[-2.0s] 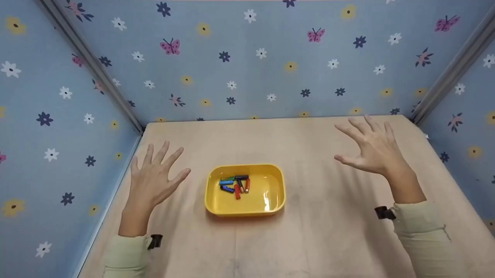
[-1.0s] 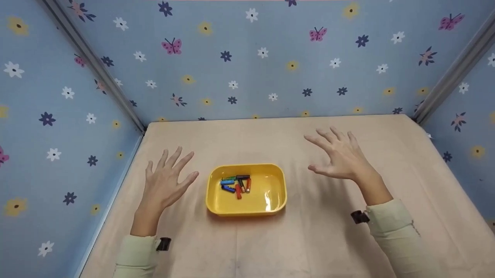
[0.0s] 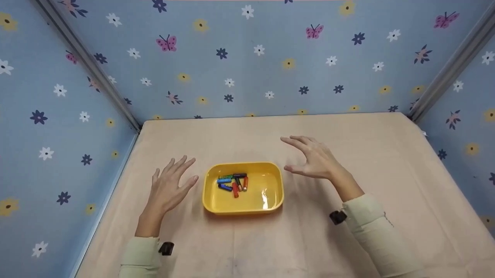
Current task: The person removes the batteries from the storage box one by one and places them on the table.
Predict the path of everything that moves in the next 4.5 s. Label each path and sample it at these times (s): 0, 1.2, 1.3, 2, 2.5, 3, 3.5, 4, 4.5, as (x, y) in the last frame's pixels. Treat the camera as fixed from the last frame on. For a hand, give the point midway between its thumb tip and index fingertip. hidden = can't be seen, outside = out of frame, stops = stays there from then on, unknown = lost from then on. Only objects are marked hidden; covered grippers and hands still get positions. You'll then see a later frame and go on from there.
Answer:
left hand: (190, 165) (201, 175) (201, 177) (202, 182) stops
right hand: (277, 150) (253, 165) (251, 166) (248, 170) (245, 172) (243, 177) (241, 180) (239, 182) (240, 184)

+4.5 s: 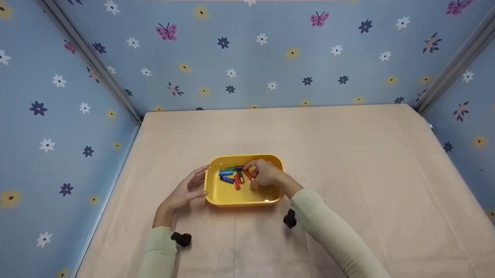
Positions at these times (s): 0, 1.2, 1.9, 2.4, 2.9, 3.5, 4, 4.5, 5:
red battery: (249, 175) (252, 177) (261, 170) (273, 161) (290, 159) (298, 158) (297, 164) stops
right hand: (242, 176) (245, 177) (254, 170) (265, 161) (283, 158) (290, 156) (290, 161) stops

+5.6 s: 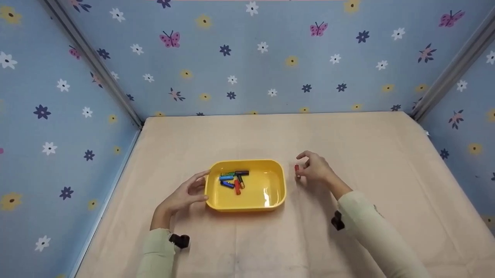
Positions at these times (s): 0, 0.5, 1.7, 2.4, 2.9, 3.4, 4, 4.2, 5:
right hand: (291, 162) (281, 156) (252, 159) (234, 164) (231, 172) (232, 177) (233, 181) (234, 182) (238, 184)

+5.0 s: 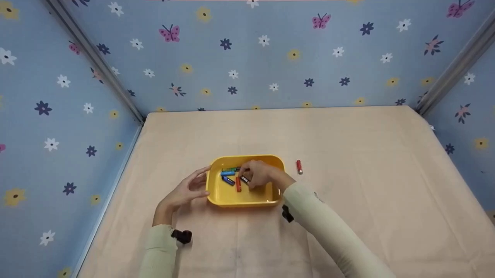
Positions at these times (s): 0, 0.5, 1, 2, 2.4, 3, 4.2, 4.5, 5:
black battery: (245, 181) (245, 178) (249, 179) (267, 169) (283, 164) (300, 162) (304, 166) stops
right hand: (239, 179) (240, 178) (244, 179) (262, 167) (277, 162) (293, 161) stops

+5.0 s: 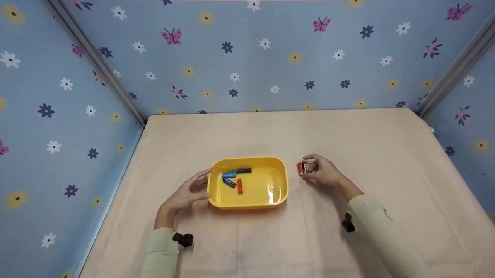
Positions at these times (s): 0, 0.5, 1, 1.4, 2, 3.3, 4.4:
right hand: (297, 165) (297, 156) (289, 153) (279, 152) (264, 151) (240, 158) (239, 171)

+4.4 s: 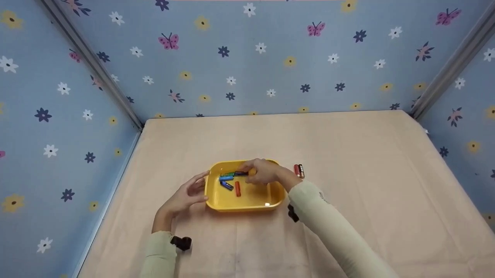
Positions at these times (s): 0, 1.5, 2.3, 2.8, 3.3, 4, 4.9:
dark blue battery: (241, 174) (238, 178) (241, 188) stops
right hand: (236, 173) (231, 178) (236, 187) (236, 190) (235, 189) (234, 194) (236, 190)

